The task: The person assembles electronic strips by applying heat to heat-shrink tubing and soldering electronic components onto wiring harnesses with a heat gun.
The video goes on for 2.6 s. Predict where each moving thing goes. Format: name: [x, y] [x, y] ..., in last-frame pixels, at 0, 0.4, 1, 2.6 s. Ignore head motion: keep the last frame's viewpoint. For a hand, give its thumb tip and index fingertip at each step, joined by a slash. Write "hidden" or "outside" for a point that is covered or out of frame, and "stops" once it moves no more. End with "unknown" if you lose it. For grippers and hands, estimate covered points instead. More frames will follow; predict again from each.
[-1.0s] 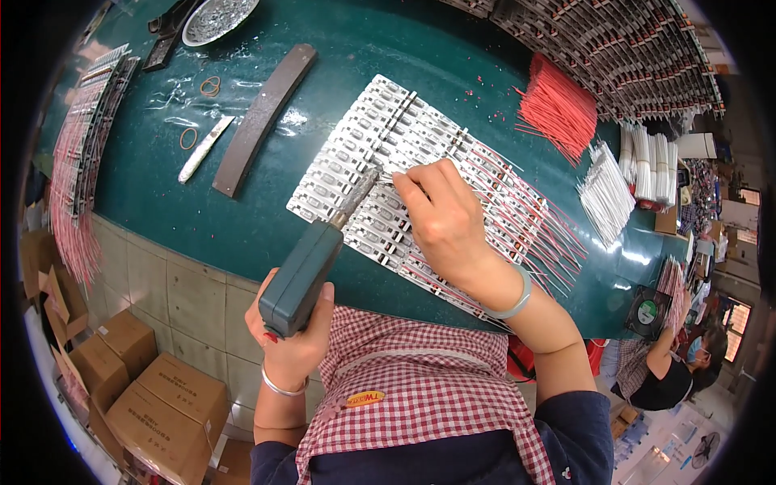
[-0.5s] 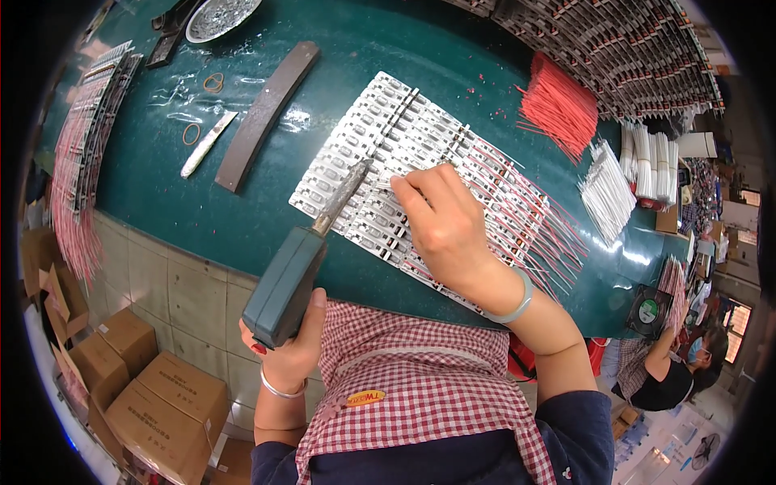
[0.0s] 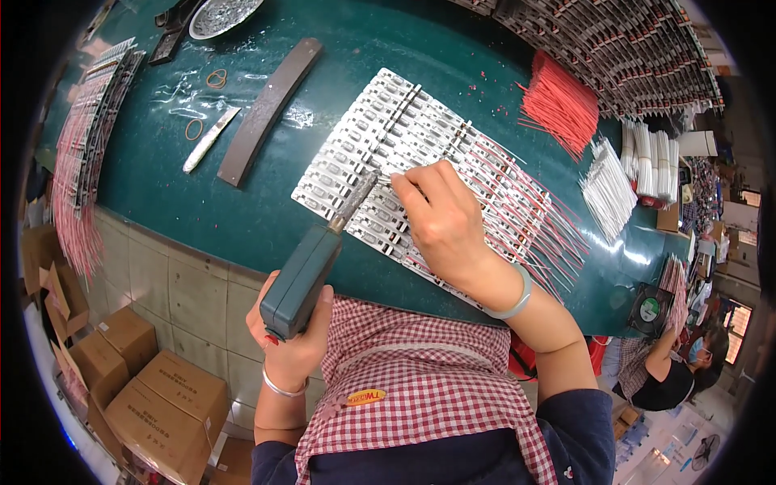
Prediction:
dark green soldering gun: [308, 267] [298, 274] [300, 280] [299, 287]
left hand: [325, 292]/[313, 279] [320, 295]/[306, 280] [318, 298]/[306, 284] [316, 310]/[304, 296]
right hand: [410, 204]/[402, 177] [410, 202]/[404, 178] [404, 213]/[396, 186] [397, 224]/[388, 200]

